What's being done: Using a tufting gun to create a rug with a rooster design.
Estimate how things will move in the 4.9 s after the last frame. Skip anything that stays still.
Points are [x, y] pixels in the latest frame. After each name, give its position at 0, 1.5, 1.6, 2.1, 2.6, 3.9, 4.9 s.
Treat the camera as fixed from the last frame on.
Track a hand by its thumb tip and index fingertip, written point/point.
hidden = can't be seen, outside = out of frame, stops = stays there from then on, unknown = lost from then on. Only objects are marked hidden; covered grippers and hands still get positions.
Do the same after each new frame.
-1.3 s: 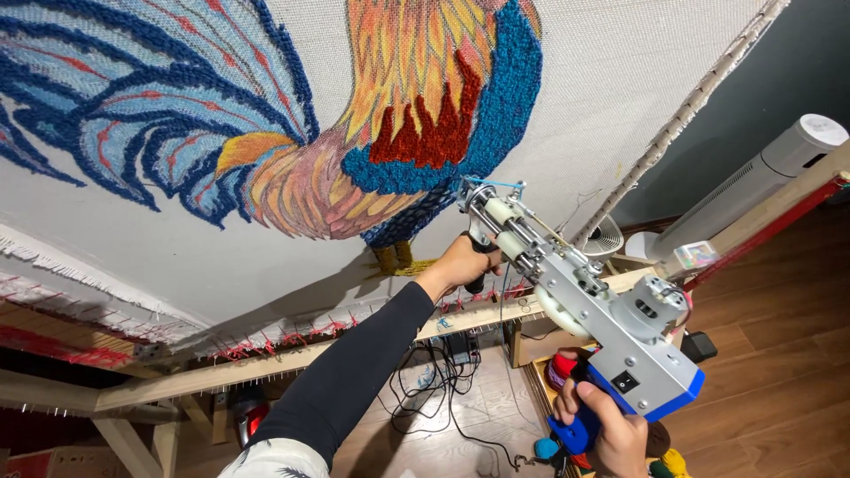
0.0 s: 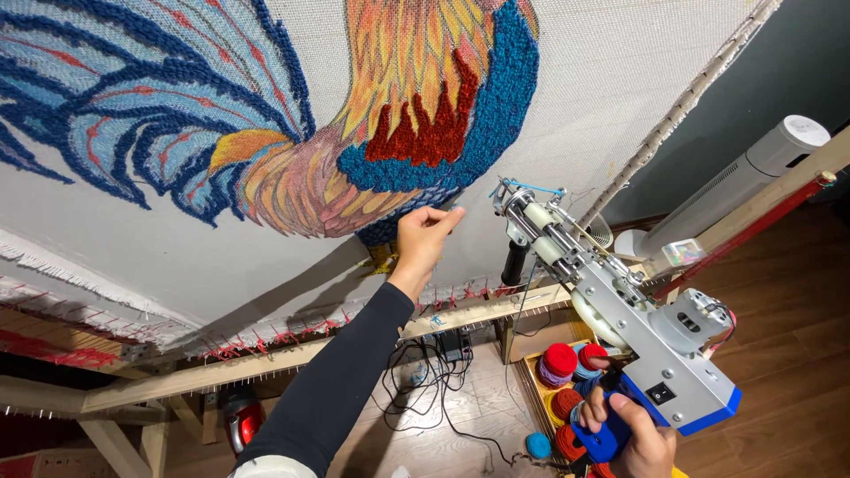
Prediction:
silver and blue tufting gun: [624, 319] [594, 309] [595, 308] [584, 305] [535, 295] [535, 293] [593, 308]
left hand: [460, 212]/[456, 219] [514, 272]/[504, 277] [515, 273]/[503, 275] [503, 266]/[495, 262] [469, 244]/[464, 238] [475, 238]/[460, 242] [503, 258]/[499, 259]
right hand: [620, 398]/[603, 361] [598, 386]/[575, 353] [598, 385]/[574, 352] [582, 381]/[560, 349] [515, 358]/[505, 347] [519, 355]/[511, 343] [591, 387]/[568, 358]

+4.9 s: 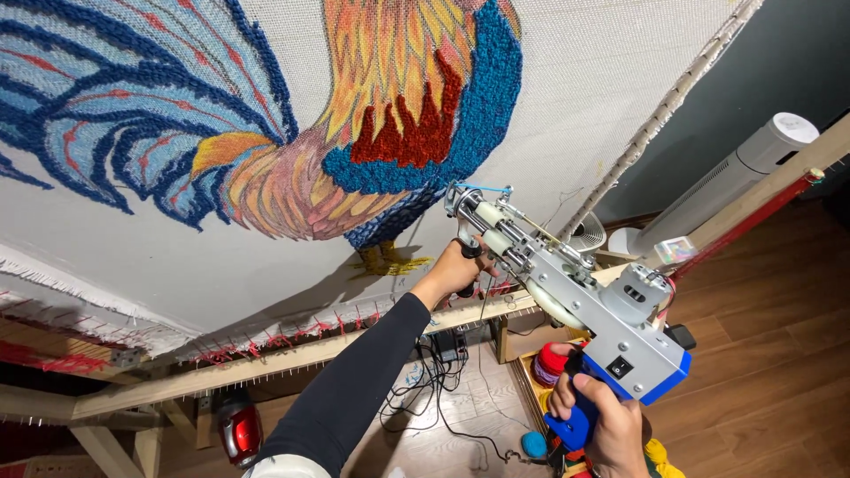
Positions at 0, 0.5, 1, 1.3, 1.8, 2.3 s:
silver and blue tufting gun: [582, 301] [574, 295] [570, 287] [549, 279] [529, 271] [572, 285]
left hand: [494, 254]/[490, 256] [489, 255]/[485, 262] [488, 254]/[489, 260] [478, 238]/[465, 239] [474, 228]/[458, 224] [491, 241]/[491, 248]
right hand: [580, 377]/[557, 350] [573, 371]/[551, 343] [572, 363]/[549, 336] [540, 345]/[525, 323] [519, 333]/[511, 327] [572, 357]/[551, 332]

